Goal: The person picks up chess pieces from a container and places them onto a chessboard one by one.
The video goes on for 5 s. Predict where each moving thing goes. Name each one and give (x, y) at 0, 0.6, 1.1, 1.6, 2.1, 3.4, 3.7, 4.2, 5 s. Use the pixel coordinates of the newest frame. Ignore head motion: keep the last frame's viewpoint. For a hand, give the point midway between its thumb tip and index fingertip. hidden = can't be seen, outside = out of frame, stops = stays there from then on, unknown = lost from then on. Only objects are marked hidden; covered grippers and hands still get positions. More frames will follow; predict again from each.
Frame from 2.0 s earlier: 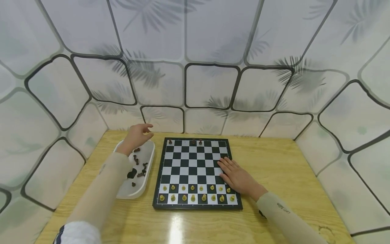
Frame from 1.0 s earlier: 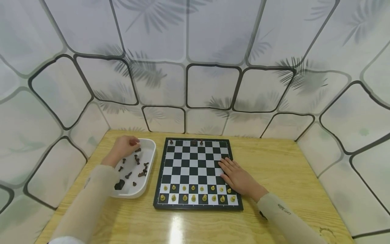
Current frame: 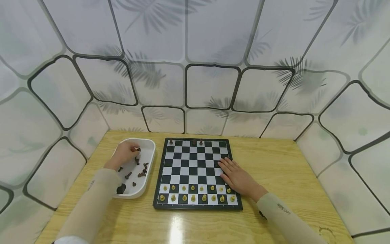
dark brown chess knight: (138, 149) (138, 150) (138, 151) (138, 150) (137, 147) (149, 135) (153, 133) (163, 133) (175, 137)
left hand: (139, 150) (141, 151) (140, 153) (139, 153) (139, 149) (153, 136) (157, 134) (166, 134) (177, 138)

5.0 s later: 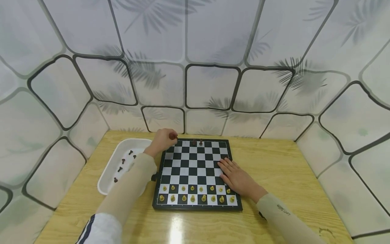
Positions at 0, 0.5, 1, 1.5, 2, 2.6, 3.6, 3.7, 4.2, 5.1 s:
left hand: (177, 138) (178, 138) (179, 140) (178, 141) (178, 141) (179, 141) (166, 130) (163, 131) (147, 135) (143, 161)

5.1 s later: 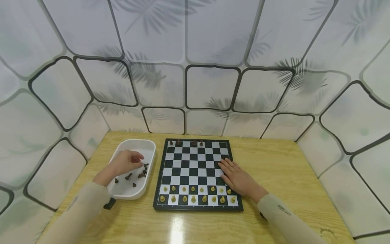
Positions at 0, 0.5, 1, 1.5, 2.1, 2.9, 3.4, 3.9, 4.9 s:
dark brown chess knight: (141, 176) (142, 175) (142, 174) (142, 174) (142, 172) (141, 165) (142, 158) (144, 155) (163, 146)
left hand: (144, 162) (146, 174) (145, 178) (145, 177) (145, 175) (143, 168) (142, 159) (145, 157) (165, 146)

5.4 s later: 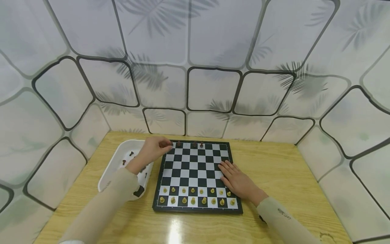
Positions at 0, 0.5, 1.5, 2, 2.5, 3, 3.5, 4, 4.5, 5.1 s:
dark brown chess knight: (170, 144) (176, 142) (192, 140) (199, 139) (204, 139) (206, 140) (211, 141) (214, 142) stops
left hand: (172, 145) (179, 142) (194, 141) (202, 141) (206, 141) (209, 142) (215, 141) (216, 144) stops

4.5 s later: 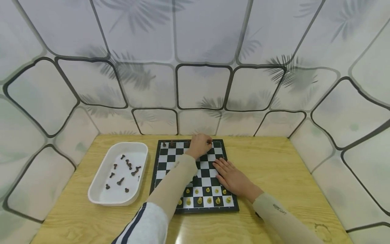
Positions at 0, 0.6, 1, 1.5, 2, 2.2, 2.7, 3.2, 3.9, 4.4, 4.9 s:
left hand: (211, 144) (210, 144) (210, 144) (210, 141) (196, 125) (184, 124) (159, 129) (135, 140) (131, 167) (134, 173) (136, 174)

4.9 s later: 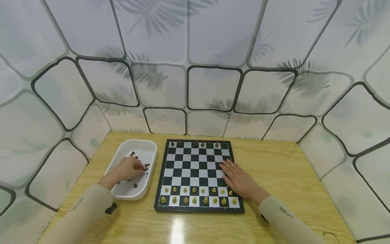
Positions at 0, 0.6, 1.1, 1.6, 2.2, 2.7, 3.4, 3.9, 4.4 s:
dark brown chess bishop: (144, 169) (144, 169) (144, 160) (145, 153) (154, 150) (166, 145) (178, 141) (186, 133) (194, 134)
left hand: (145, 171) (143, 172) (145, 163) (147, 153) (156, 149) (168, 145) (180, 141) (188, 133) (196, 134)

